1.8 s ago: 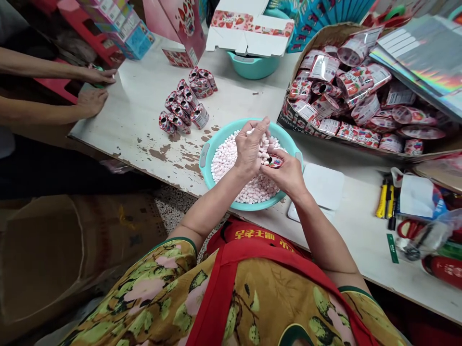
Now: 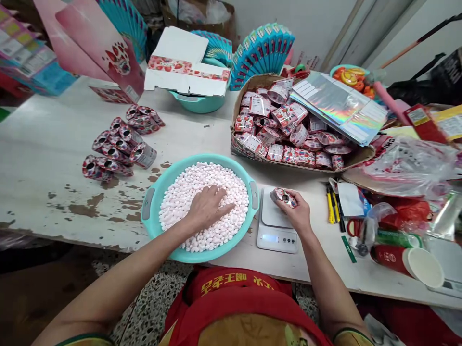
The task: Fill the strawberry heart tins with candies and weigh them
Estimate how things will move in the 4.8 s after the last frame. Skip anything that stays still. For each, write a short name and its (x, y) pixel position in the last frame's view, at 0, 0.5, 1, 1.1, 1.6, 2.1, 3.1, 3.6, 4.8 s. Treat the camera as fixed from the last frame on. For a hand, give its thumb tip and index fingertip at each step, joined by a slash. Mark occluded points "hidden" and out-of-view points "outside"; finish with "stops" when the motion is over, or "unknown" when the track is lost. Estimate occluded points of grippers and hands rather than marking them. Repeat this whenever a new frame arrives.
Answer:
strawberry heart tin: hidden hidden (274, 163) (271, 184) (217, 197) (217, 194) (227, 192) (251, 207) (281, 206)
left hand: (232, 203)/(224, 197) (198, 177)/(198, 184) (186, 170)/(188, 176) (191, 172)/(192, 179) (182, 152)/(192, 167) (193, 151)/(201, 168) (219, 146)/(213, 165) (211, 165)/(206, 178) (225, 198)/(223, 194)
right hand: (278, 200)/(286, 192) (248, 137)/(251, 141) (280, 174)/(287, 158) (270, 193)/(277, 172) (209, 207)/(208, 192) (209, 203)/(208, 189) (216, 200)/(217, 187) (242, 216)/(247, 200) (269, 211)/(278, 196)

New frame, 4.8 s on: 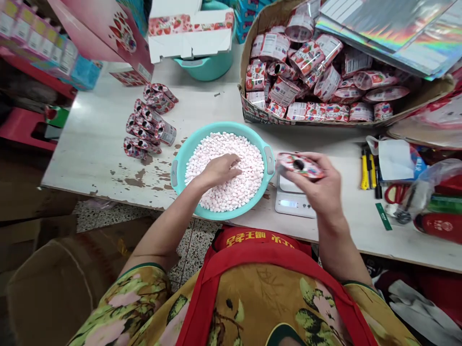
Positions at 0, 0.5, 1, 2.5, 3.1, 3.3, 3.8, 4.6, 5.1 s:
strawberry heart tin: (304, 164) (304, 164) (304, 164) (304, 164) (304, 164) (305, 166) (280, 160) (274, 174) (196, 84)
strawberry heart tin: (300, 166) (352, 198) (357, 197) (359, 198) (356, 203) (355, 196) (313, 167) (308, 164) (308, 164)
left hand: (241, 165)/(239, 161) (223, 145)/(224, 151) (312, 159)/(306, 163) (276, 144)/(269, 147) (307, 161)/(298, 163) (302, 169)/(300, 164) (275, 166)/(271, 169) (251, 156)/(255, 168) (199, 102)/(195, 100)
right hand: (285, 172)/(296, 156) (342, 197)/(355, 190) (346, 195)/(358, 189) (348, 197)/(364, 191) (345, 200)/(359, 194) (345, 194)/(359, 189) (300, 175)/(322, 154) (264, 184)/(272, 169) (326, 149)/(342, 134)

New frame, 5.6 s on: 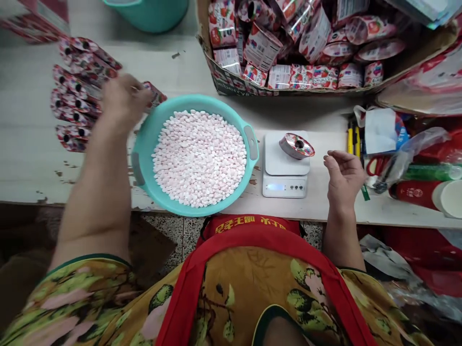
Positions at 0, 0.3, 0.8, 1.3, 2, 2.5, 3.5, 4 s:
strawberry heart tin: (145, 79) (148, 97) stops
strawberry heart tin: (297, 146) (296, 146) (273, 147) (218, 169) (285, 154) (294, 152) (294, 152) (301, 157)
right hand: (329, 158)/(335, 153) (297, 158)/(313, 142) (272, 157)/(290, 137) (218, 173)/(218, 160) (274, 163)/(288, 145) (324, 160)/(335, 151) (332, 172)/(339, 167) (332, 173)/(336, 168)

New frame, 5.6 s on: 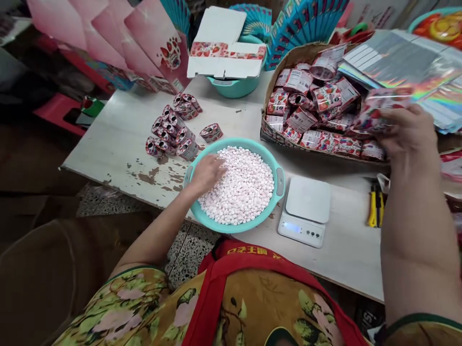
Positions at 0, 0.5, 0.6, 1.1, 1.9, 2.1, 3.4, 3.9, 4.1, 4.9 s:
strawberry heart tin: (381, 111) (286, 187) (283, 187) (244, 184) (247, 179) (248, 178) (254, 177) (314, 195) stops
left hand: (222, 165)/(222, 161) (251, 175)/(242, 172) (247, 172)/(240, 171) (219, 143)/(225, 151) (236, 137)/(233, 148) (240, 138)/(236, 148) (228, 133)/(224, 139) (255, 183)/(249, 176) (252, 182)/(247, 181) (220, 157)/(223, 161)
right hand: (368, 115)/(375, 108) (281, 196)/(288, 174) (272, 193)/(280, 174) (233, 191)/(236, 179) (236, 186)/(242, 177) (238, 185)/(242, 174) (244, 187)/(253, 173) (308, 193)/(321, 186) (335, 123)/(352, 113) unknown

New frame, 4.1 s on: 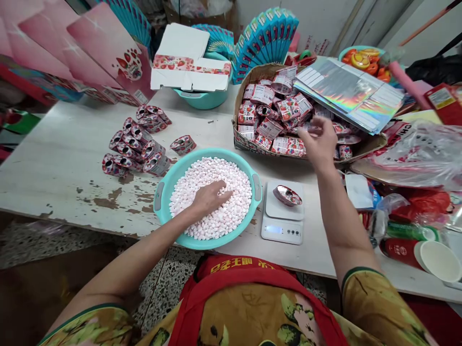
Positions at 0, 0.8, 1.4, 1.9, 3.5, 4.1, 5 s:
strawberry heart tin: (287, 196) (287, 196) (287, 196) (287, 196) (287, 196) (287, 196) (266, 192)
strawberry heart tin: hidden hidden (227, 179) (221, 184) (260, 194) (332, 225) (292, 194)
left hand: (230, 191)/(225, 191) (194, 169)/(197, 173) (174, 147)/(183, 160) (194, 149)/(195, 164) (187, 159)/(192, 167) (231, 169)/(223, 182) (260, 200)/(258, 200)

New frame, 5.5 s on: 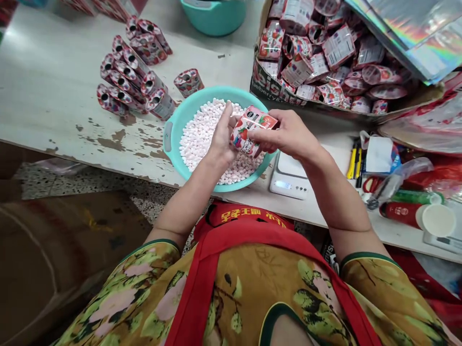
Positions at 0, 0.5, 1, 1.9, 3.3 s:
strawberry heart tin: (254, 132) (265, 134) (301, 151) (343, 187) (339, 191)
left hand: (226, 97)/(250, 118) (256, 119)/(252, 129) (238, 85)/(236, 108) (346, 106)/(322, 130) (322, 129)/(312, 137)
right hand: (247, 136)/(257, 131) (262, 142)/(271, 136) (291, 164)/(298, 139) (333, 188)/(340, 182) (330, 192)/(338, 187)

